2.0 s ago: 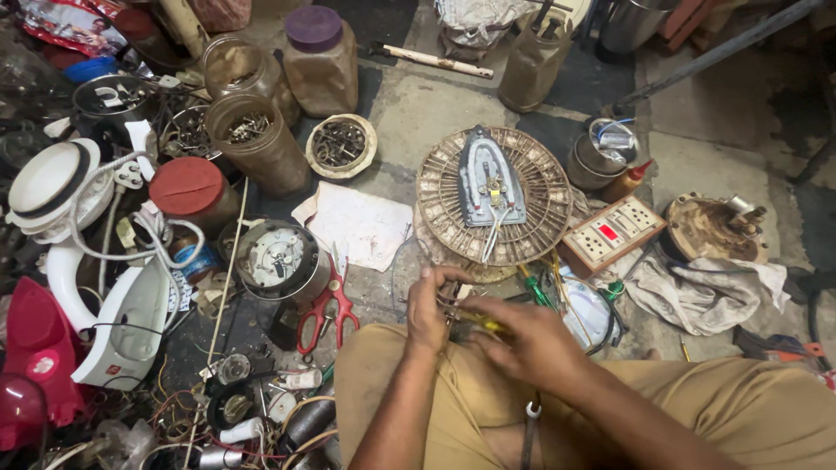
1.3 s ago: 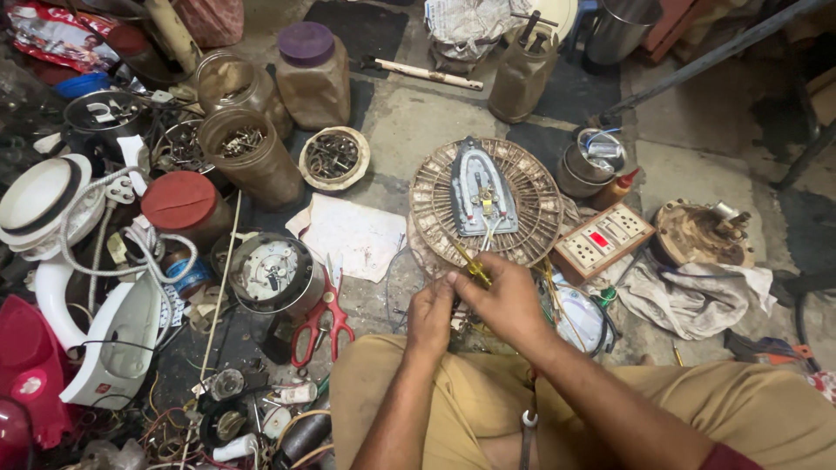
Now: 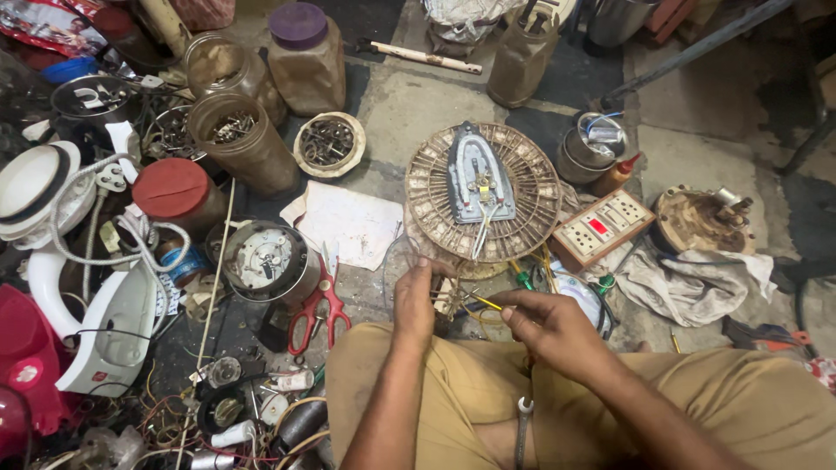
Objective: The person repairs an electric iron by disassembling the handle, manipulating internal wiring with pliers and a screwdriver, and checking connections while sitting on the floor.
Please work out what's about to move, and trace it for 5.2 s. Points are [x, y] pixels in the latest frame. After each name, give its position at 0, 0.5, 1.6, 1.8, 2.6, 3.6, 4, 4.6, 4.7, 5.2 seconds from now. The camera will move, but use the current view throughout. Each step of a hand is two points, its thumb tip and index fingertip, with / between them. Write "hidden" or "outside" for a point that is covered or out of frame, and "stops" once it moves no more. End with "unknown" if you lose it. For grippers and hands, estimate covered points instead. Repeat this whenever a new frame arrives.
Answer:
left hand: [423, 261]/[449, 273] [418, 259]/[445, 271] [429, 263]/[453, 278] [433, 263]/[455, 279] [429, 266]/[450, 277] [424, 261]/[449, 274] [425, 262]/[448, 274] [429, 266]/[451, 276] [412, 267]/[436, 273] [304, 365]/[295, 384]
right hand: [504, 317]/[492, 304] [506, 317]/[495, 297] [509, 320]/[497, 299] [505, 317]/[489, 305] [505, 316]/[490, 296] [487, 301]/[491, 287] [461, 289]/[467, 286] [453, 301]/[456, 290] [472, 272]/[475, 267] [464, 272]/[464, 265]

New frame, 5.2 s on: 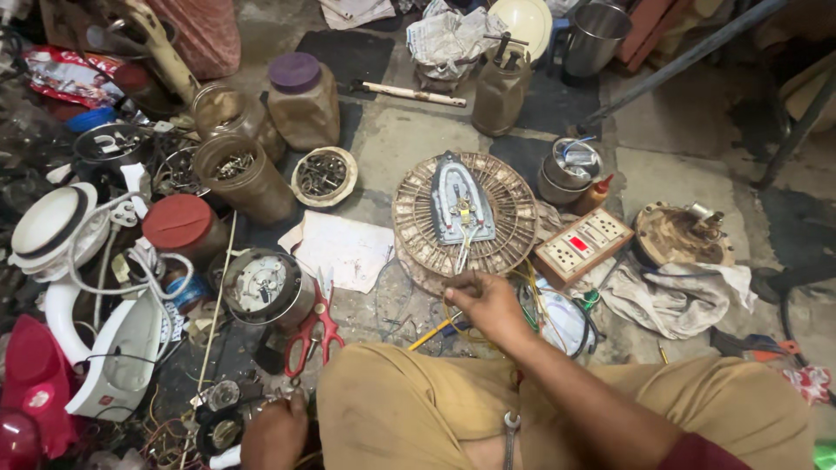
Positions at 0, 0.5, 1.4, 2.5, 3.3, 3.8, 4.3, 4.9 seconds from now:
short thin wire piece: [447, 290] [447, 293] [463, 308] [452, 320] [452, 329] [467, 350] [455, 321] [453, 325]
left hand: [298, 390]/[289, 411] [318, 357]/[320, 344] [462, 310]/[465, 291] [438, 302]/[440, 287] [437, 309]/[440, 303] [459, 329]/[464, 331] [449, 331]/[446, 319] [431, 339]/[445, 317]
right hand: [448, 293]/[449, 286] [456, 300]/[457, 291] [480, 330]/[475, 315] [463, 346]/[462, 337] [467, 356]/[465, 343] [467, 377]/[461, 363] [523, 355]/[525, 351] [521, 342]/[532, 345]

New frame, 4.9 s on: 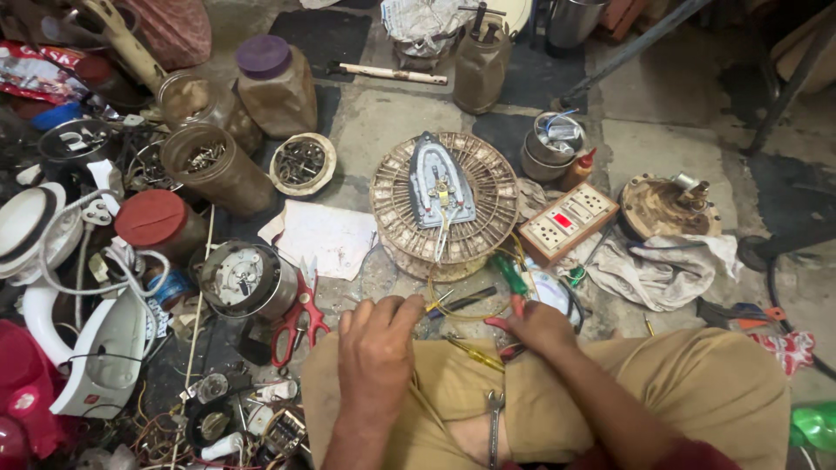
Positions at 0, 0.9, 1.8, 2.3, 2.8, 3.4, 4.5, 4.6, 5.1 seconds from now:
red-handled pliers: [511, 328] [539, 315] [543, 412] [533, 370] [527, 370] [541, 369] [508, 374] [507, 378] [513, 368]
short thin wire piece: [426, 305] [448, 314] [455, 330] [452, 356] [452, 344] [446, 334] [447, 314] [446, 313] [437, 288]
left hand: [404, 320]/[417, 298] [435, 328]/[442, 312] [432, 341]/[445, 327] [419, 369]/[424, 363] [422, 357]/[428, 353] [418, 352]/[431, 336] [424, 328]/[424, 319] [424, 328]/[423, 321] [420, 307]/[426, 297]
right hand: [508, 317]/[519, 319] [568, 299]/[543, 290] [592, 463]/[557, 440] [604, 409]/[546, 389] [574, 415]/[541, 387] [570, 428]/[535, 389] [557, 439]/[518, 409] [552, 444]/[519, 413] [551, 432]/[500, 377]

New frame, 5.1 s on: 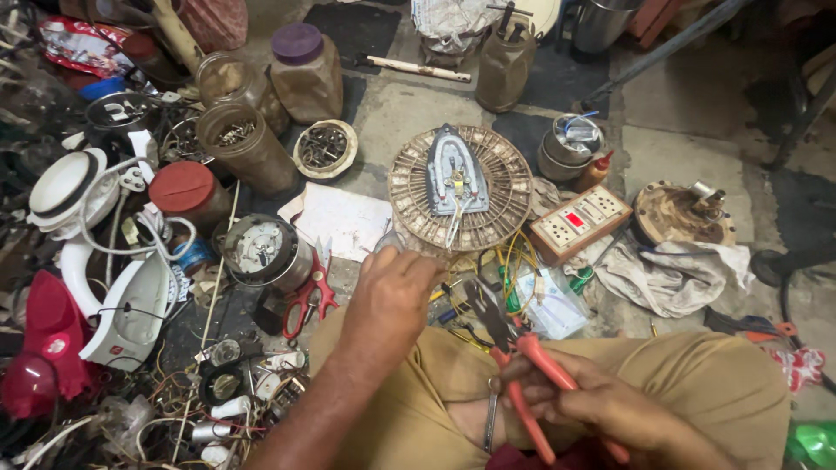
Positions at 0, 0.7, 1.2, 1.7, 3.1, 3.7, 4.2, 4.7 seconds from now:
red-handled pliers: [515, 349] [493, 343] [500, 335] [492, 341] [509, 335] [503, 346] [543, 335] [534, 347]
short thin wire piece: [448, 265] [448, 272] [449, 272] [448, 273] [447, 279] [459, 275] [474, 296] [463, 301]
left hand: [430, 282]/[437, 273] [431, 295]/[440, 273] [435, 290]/[443, 270] [430, 294]/[442, 272] [430, 293]/[436, 278] [448, 291]/[452, 271] [451, 313]/[463, 290] [433, 314]/[454, 297]
right hand: [546, 414]/[501, 360] [512, 406]/[488, 374] [528, 394]/[491, 358] [522, 402]/[491, 377] [537, 392]/[518, 366] [515, 401]/[500, 357] [554, 360]/[532, 324] [556, 391]/[532, 368]

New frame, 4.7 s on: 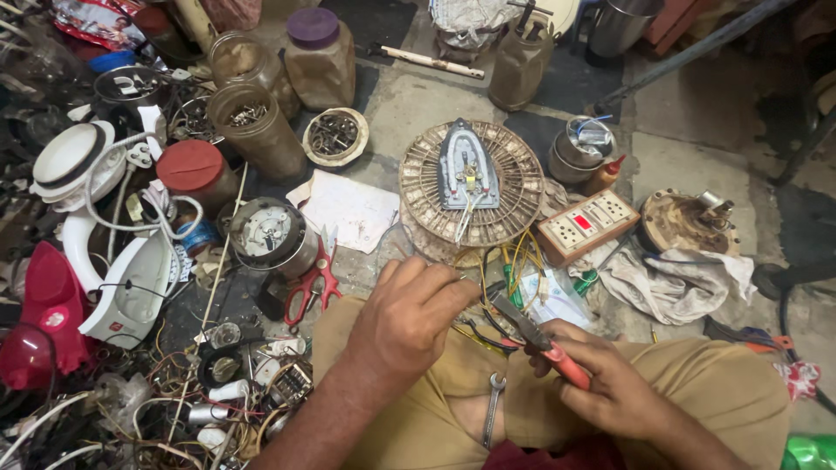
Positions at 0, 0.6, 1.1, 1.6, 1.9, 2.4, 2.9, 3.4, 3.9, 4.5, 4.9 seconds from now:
red-handled pliers: [545, 346] [542, 348] [541, 359] [553, 349] [539, 346] [533, 343] [529, 343] [540, 348] [541, 417] [522, 414] [522, 414]
short thin wire piece: [482, 294] [475, 295] [474, 313] [479, 285] [477, 284] [472, 286] [468, 286] [473, 308] [471, 275] [491, 301] [490, 319]
left hand: [450, 305]/[474, 290] [447, 306]/[468, 288] [448, 322]/[458, 316] [450, 299]/[470, 283] [448, 293]/[468, 278] [445, 298]/[463, 282] [443, 297]/[457, 287] [450, 311]/[455, 306] [446, 289]/[464, 274] [485, 310]/[483, 300] [469, 336]/[486, 321]
right hand: [565, 390]/[542, 366] [572, 389]/[545, 357] [589, 399]/[556, 367] [578, 391]/[547, 357] [551, 393]/[526, 357] [559, 387]/[535, 361] [559, 389]/[536, 364] [591, 395]/[564, 377] [570, 452]/[546, 422] [499, 305]/[492, 304] [497, 316]/[502, 331]

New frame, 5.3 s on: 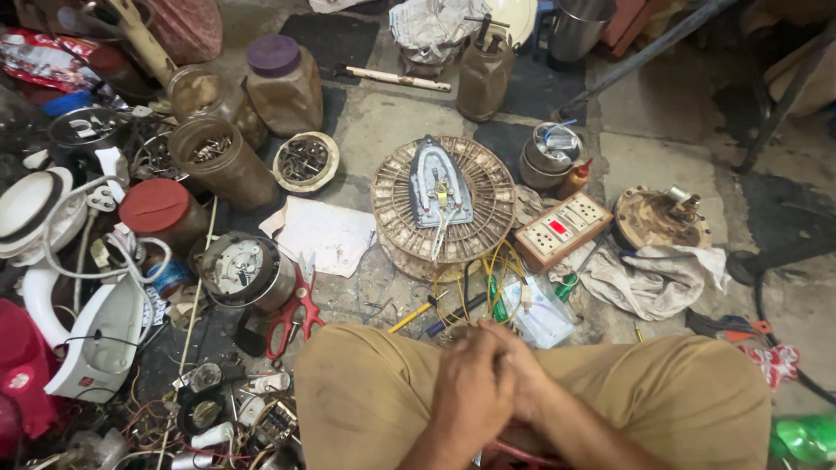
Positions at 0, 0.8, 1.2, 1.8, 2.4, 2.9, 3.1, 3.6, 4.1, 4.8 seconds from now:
left hand: [506, 357]/[495, 348] [422, 201]/[418, 199] [424, 205]/[422, 203] [401, 203]/[400, 201] [396, 201]/[394, 199] [401, 212]/[397, 208] [401, 213]/[397, 209] [413, 217]/[409, 211] [407, 216]/[405, 207] [437, 225]/[444, 212]
right hand: [480, 321]/[466, 334] [490, 349]/[479, 345] [481, 230]/[470, 224] [464, 205]/[463, 204] [439, 210]/[438, 200] [449, 170]/[466, 173] [445, 167]/[462, 176] [434, 164]/[454, 161] [439, 152]/[456, 145] [449, 158]/[464, 154]

